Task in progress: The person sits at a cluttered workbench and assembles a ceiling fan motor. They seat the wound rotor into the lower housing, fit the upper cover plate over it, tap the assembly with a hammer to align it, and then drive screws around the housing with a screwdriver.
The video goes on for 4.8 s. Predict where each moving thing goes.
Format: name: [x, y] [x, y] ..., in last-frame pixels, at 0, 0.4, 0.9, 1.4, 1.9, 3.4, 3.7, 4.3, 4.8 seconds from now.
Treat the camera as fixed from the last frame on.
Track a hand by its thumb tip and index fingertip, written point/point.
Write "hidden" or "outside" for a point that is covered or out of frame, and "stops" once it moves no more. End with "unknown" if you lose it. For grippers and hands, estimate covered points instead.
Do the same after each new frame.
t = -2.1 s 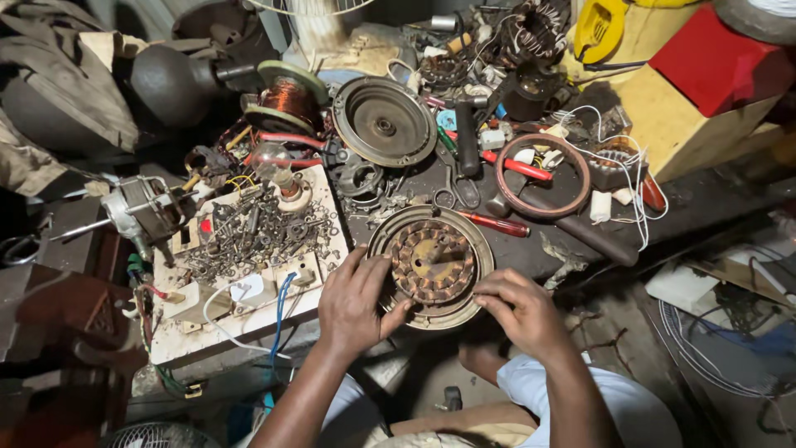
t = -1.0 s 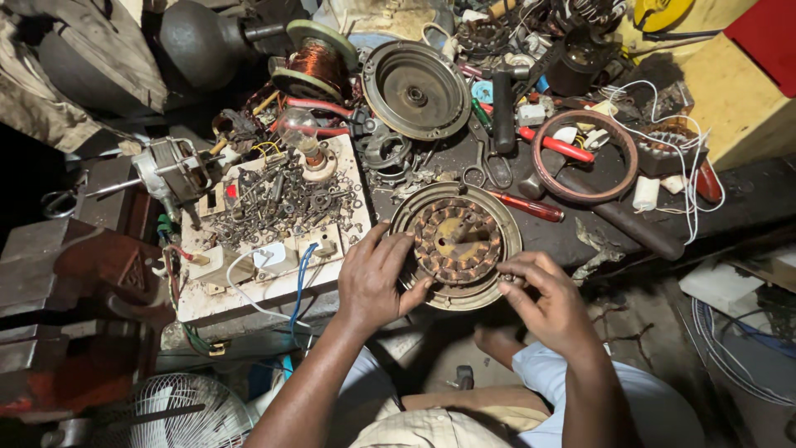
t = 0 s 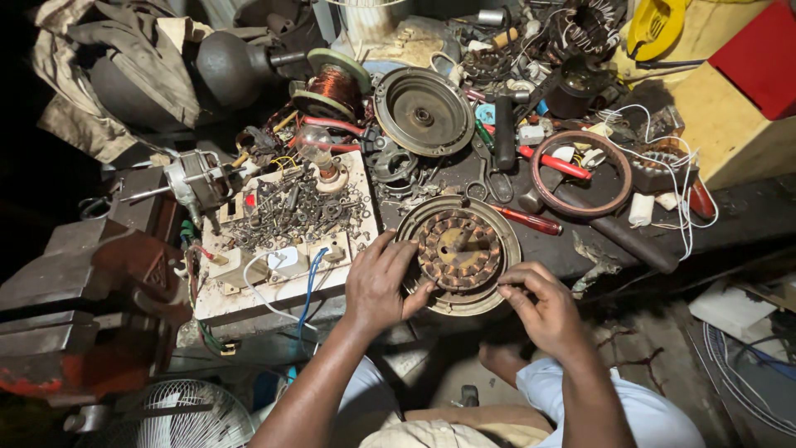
left hand: [430, 281]/[411, 242] [429, 282]/[411, 241] [428, 216]/[426, 198] [462, 202]/[471, 194] [463, 204]/[462, 195] [467, 206]/[473, 197] [468, 202]/[476, 197] [465, 196]/[474, 191] [467, 201]/[476, 198]

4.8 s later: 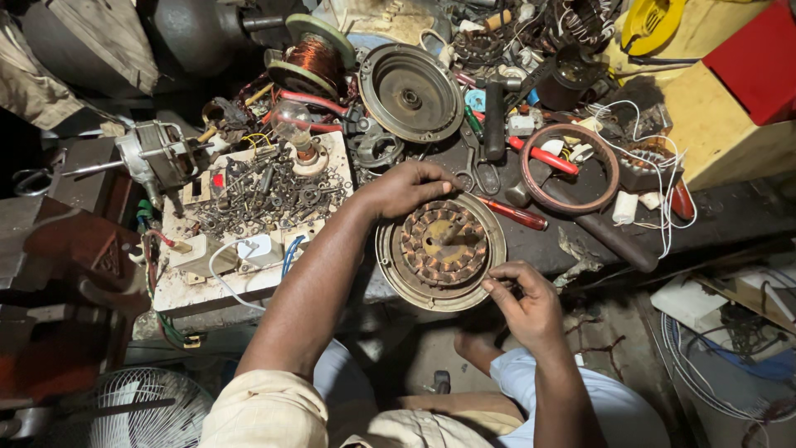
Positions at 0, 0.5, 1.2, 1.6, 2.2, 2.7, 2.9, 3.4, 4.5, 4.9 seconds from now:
left hand: [451, 190]/[460, 188] [454, 192]/[458, 188] [466, 189]/[467, 177] [464, 191]/[466, 180] [462, 191]/[464, 180] [455, 195]/[455, 185] [449, 198]/[451, 188] [444, 198]/[445, 190] [416, 195]/[413, 184] [395, 192]/[402, 186]
right hand: [487, 283]/[494, 276] [496, 289]/[498, 277] [396, 267]/[381, 256] [403, 272]/[387, 257] [390, 271]/[389, 261] [380, 275]/[390, 268] [372, 272]/[383, 268] [373, 276]/[382, 272] [395, 288]/[411, 292] [410, 308]/[406, 293]

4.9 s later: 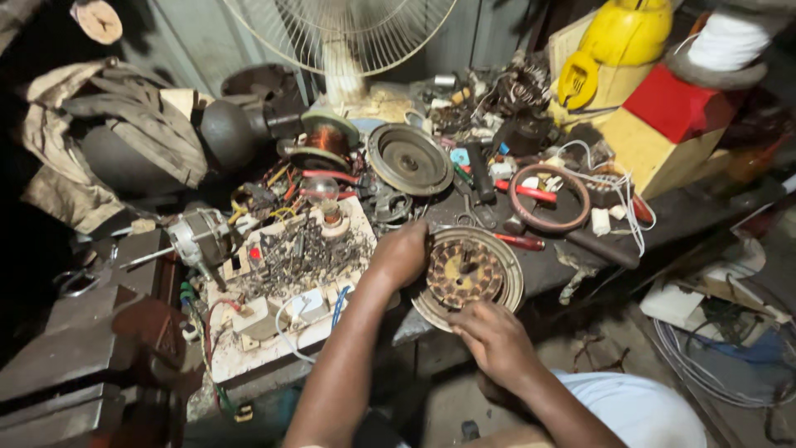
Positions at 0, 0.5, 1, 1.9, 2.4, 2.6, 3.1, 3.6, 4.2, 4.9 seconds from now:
copper-colored rotor ring: [550, 199] [550, 199] [550, 199] [550, 199] [550, 199] [550, 199] [550, 199] [550, 199] [556, 193] [492, 270]
left hand: [418, 238]/[421, 232] [408, 271]/[413, 266] [424, 277]/[416, 266] [449, 385]/[458, 351] unknown
right hand: [458, 331]/[452, 318] [497, 324]/[502, 314] [497, 330]/[502, 315] [504, 328]/[505, 316] [510, 331]/[510, 318] [512, 332]/[507, 317] [506, 325]/[509, 315] [506, 324]/[511, 314] [559, 233]/[557, 214] [538, 308]/[523, 292]

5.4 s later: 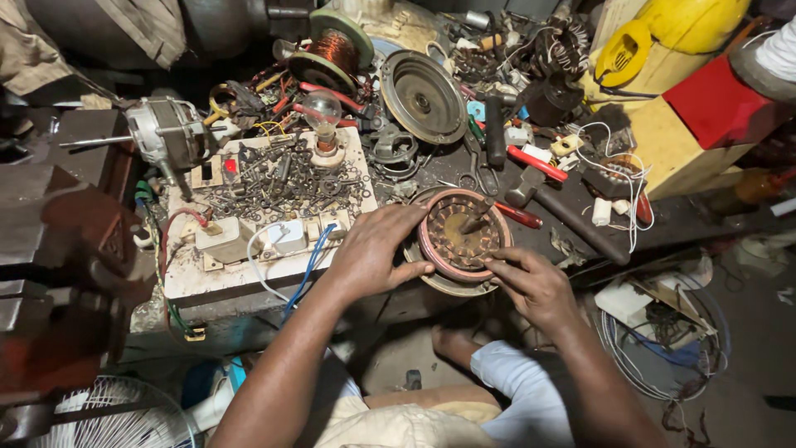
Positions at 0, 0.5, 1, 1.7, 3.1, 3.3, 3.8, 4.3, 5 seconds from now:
hammer with thick black handle: [495, 129] [495, 129] [495, 129] [495, 129] [495, 129] [495, 129] [495, 129] [507, 112] [522, 222]
right hand: [497, 282]/[489, 262] [484, 285]/[506, 213] [454, 282]/[481, 208] [449, 274]/[474, 208] [457, 279]/[468, 218] [462, 277]/[467, 220] [502, 157]/[536, 118] [517, 118]/[527, 103] [545, 264]/[545, 208]

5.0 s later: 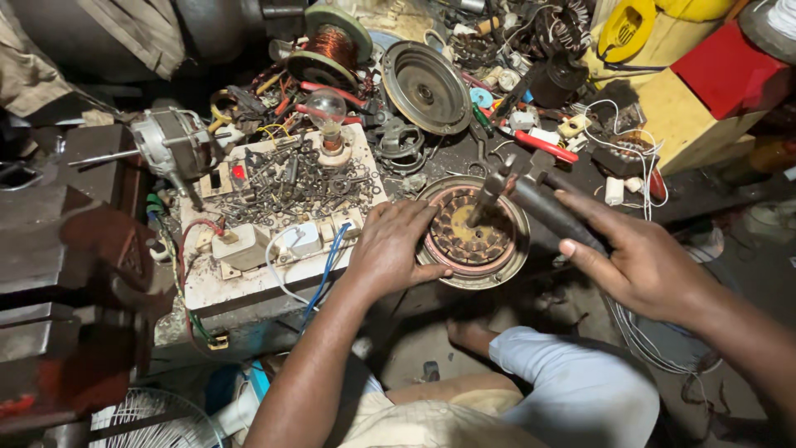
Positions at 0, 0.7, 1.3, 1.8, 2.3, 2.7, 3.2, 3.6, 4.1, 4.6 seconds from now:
hammer with thick black handle: [545, 208] [545, 206] [586, 183] [530, 148] [542, 145] stops
right hand: [570, 249]/[567, 191] [564, 251]/[568, 195] [595, 237]/[608, 183] [537, 172]/[549, 145] [487, 256]/[481, 192] [482, 262]/[486, 189] [462, 264]/[490, 203] [482, 253]/[486, 198] [491, 259]/[491, 191] [468, 263]/[499, 202]

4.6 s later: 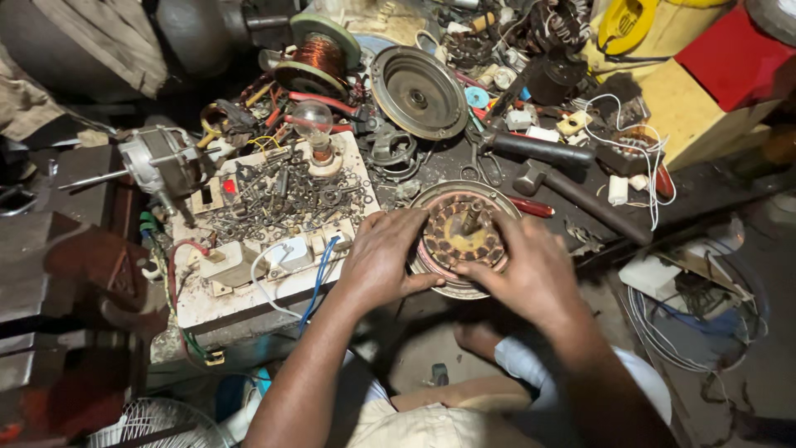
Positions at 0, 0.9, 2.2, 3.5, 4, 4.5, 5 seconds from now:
copper-colored rotor ring: [463, 236] [464, 236] [462, 236] [464, 236] [462, 235] [470, 218] [462, 233]
round motor housing with wound stator: [464, 239] [465, 238] [464, 239] [465, 239] [465, 237] [473, 221] [462, 235]
left hand: [438, 282]/[422, 206] [440, 283]/[423, 205] [438, 281]/[422, 206] [440, 282]/[424, 207] [443, 278]/[429, 211] [450, 264]/[431, 193] [439, 275]/[427, 206]
right hand: [462, 274]/[493, 210] [484, 267]/[482, 200] [472, 273]/[491, 202] [480, 266]/[490, 212] [487, 271]/[494, 211] [467, 242]/[461, 213] [482, 265]/[488, 202]

